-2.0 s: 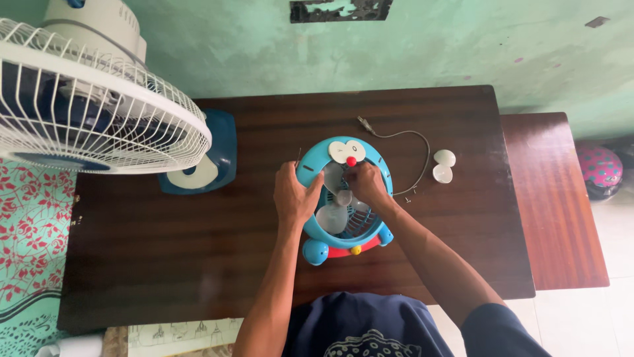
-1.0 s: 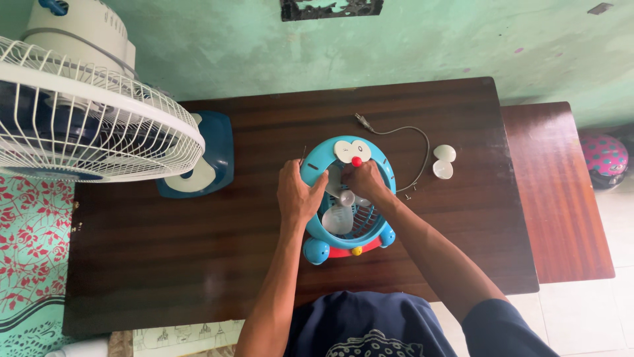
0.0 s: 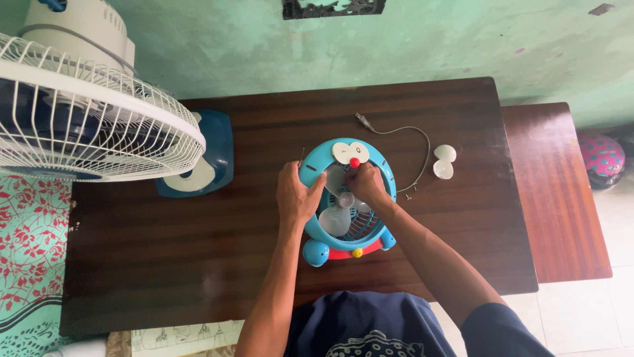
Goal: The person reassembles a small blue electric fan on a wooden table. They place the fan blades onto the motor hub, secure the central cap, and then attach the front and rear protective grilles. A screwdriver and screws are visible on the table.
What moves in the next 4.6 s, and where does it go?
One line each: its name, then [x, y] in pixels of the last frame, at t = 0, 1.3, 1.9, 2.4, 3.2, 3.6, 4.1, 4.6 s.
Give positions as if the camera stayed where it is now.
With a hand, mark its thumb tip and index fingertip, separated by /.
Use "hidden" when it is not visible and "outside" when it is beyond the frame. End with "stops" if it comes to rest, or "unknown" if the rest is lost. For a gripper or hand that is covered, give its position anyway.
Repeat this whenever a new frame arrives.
small blue cartoon fan: [347, 199] [343, 200] [341, 198] [331, 204] [333, 197] [330, 196] stops
dark-handled screwdriver: [301, 159] [296, 160] [289, 163] [295, 145] [372, 171] hidden hidden hidden
left hand: [325, 173]/[305, 165] [319, 174]/[300, 167] [310, 173]/[292, 168] [297, 148]/[314, 148] [343, 204]/[342, 186] [339, 209]/[339, 188] [338, 219]/[331, 192] [334, 217]/[325, 193]
right hand: [348, 181]/[347, 177] [347, 176]/[349, 173] [345, 172]/[344, 171] [333, 181]/[328, 168] [370, 173]/[372, 175] [364, 180]/[359, 176] [358, 181]/[345, 177] [357, 183]/[344, 178]

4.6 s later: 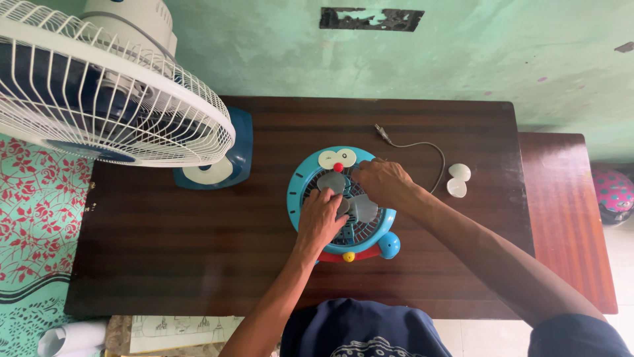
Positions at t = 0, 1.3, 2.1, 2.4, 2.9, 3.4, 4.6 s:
small blue cartoon fan: [342, 202] [346, 204] [351, 206] [355, 206] stops
left hand: [346, 218]/[340, 195] [334, 187]/[333, 177] [334, 188]/[310, 157] [338, 188]/[313, 158] [337, 184]/[313, 161] stops
right hand: [373, 187]/[360, 182] [363, 187]/[359, 183] [364, 188]/[368, 178] [365, 186]/[362, 178] [376, 190]/[372, 187] [376, 200]/[367, 190] [380, 194]/[376, 191]

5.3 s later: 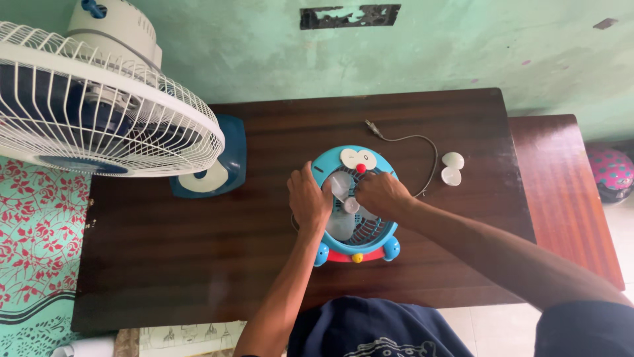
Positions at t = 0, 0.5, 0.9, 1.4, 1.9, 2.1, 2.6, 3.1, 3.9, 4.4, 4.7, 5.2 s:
small blue cartoon fan: [353, 204] [353, 205] [349, 201] [350, 201] [350, 202] [349, 201] [349, 199] [351, 201] [344, 193] [339, 194] [338, 191] [346, 195]
dark-handled screwdriver: hidden hidden hidden hidden hidden hidden hidden hidden [433, 169] [418, 158] [392, 165] [396, 163]
left hand: [328, 180]/[309, 163] [328, 181]/[309, 163] [323, 177]/[305, 159] [324, 178]/[307, 160] [322, 178]/[303, 158] [321, 178]/[302, 158] [319, 177]/[301, 158] [321, 178]/[302, 159] [354, 207]/[350, 175] [352, 209]/[332, 180] [342, 204]/[341, 182] [348, 190]/[345, 166]
right hand: [376, 200]/[372, 198] [369, 195]/[366, 194] [360, 189]/[365, 197] [367, 191]/[367, 189] [369, 199]/[365, 197] [362, 182]/[365, 186] [364, 192]/[362, 189] [367, 196]/[364, 195] [433, 173]/[434, 172] [418, 163]/[419, 164] [372, 174]/[387, 154] [379, 176]/[386, 154]

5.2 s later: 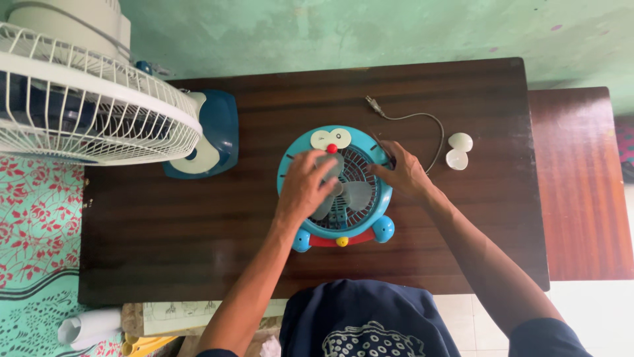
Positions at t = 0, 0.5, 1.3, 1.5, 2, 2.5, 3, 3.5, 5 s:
dark-handled screwdriver: [387, 154] [443, 190] hidden hidden hidden hidden [435, 202] stops
left hand: [336, 181]/[333, 156] [314, 155]/[297, 132] [308, 158]/[287, 139] [305, 162]/[283, 140] [337, 208]/[332, 172] [328, 205]/[322, 169] [336, 210]/[326, 178] [321, 197]/[328, 172] [354, 158]/[338, 155]
right hand: [369, 167]/[379, 143] [437, 172]/[439, 178] [413, 192]/[411, 183] [414, 191]/[414, 179] [415, 188]/[412, 181] [411, 190]/[410, 176] [369, 193]/[368, 189] [344, 221]/[344, 222] [362, 184]/[370, 168]

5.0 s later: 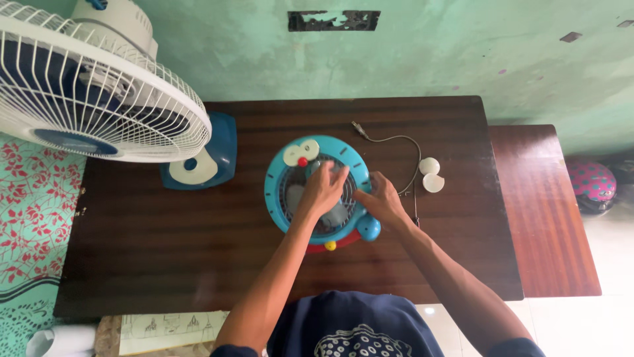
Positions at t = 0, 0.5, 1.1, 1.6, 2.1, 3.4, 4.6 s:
small blue cartoon fan: [318, 194] [313, 153] [313, 156] [304, 185] [316, 221] [321, 225] [321, 227]
white dome cap: [433, 183] [433, 183] [433, 183] [433, 183] [433, 183] [398, 176] [361, 183]
left hand: [346, 168]/[332, 167] [321, 129]/[303, 132] [291, 134]/[293, 139] [318, 151]/[309, 160] [343, 197]/[351, 180] [334, 193]/[346, 177] [336, 195]/[348, 180]
right hand: [354, 193]/[361, 179] [346, 175]/[356, 148] [349, 206]/[361, 171] [355, 189]/[357, 171] [365, 198]/[361, 190] [405, 158]/[390, 164] [371, 177]/[359, 171]

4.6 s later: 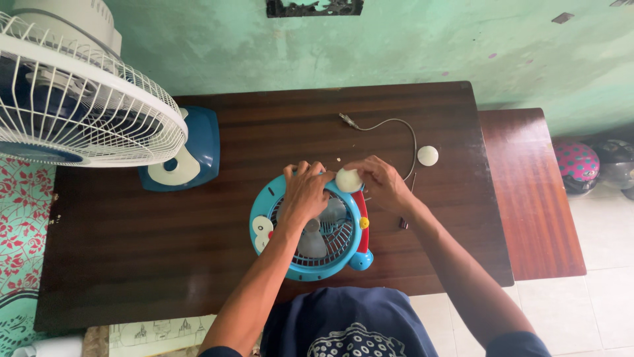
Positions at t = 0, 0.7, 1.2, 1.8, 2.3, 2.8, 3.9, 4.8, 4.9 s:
small blue cartoon fan: [309, 225] [309, 225] [309, 225] [307, 227] [306, 224] [304, 214] stops
white dome cap: [349, 179] [354, 177] [347, 177] [352, 189] [360, 170] [365, 188] [358, 188] [365, 203] [365, 203]
left hand: [324, 192]/[335, 175] [323, 192]/[332, 173] [323, 191]/[330, 171] [325, 193]/[334, 178] [313, 187]/[316, 169] [289, 179]/[277, 160] [294, 173]/[280, 148] [307, 149]/[305, 135] [309, 148]/[308, 133]
right hand: [360, 172]/[347, 166] [354, 191]/[357, 161] [345, 194]/[355, 166] [360, 198]/[340, 180] [361, 188]/[356, 154] [361, 199]/[367, 172] [356, 181]/[355, 176] [415, 161]/[429, 144] [409, 159]/[421, 145]

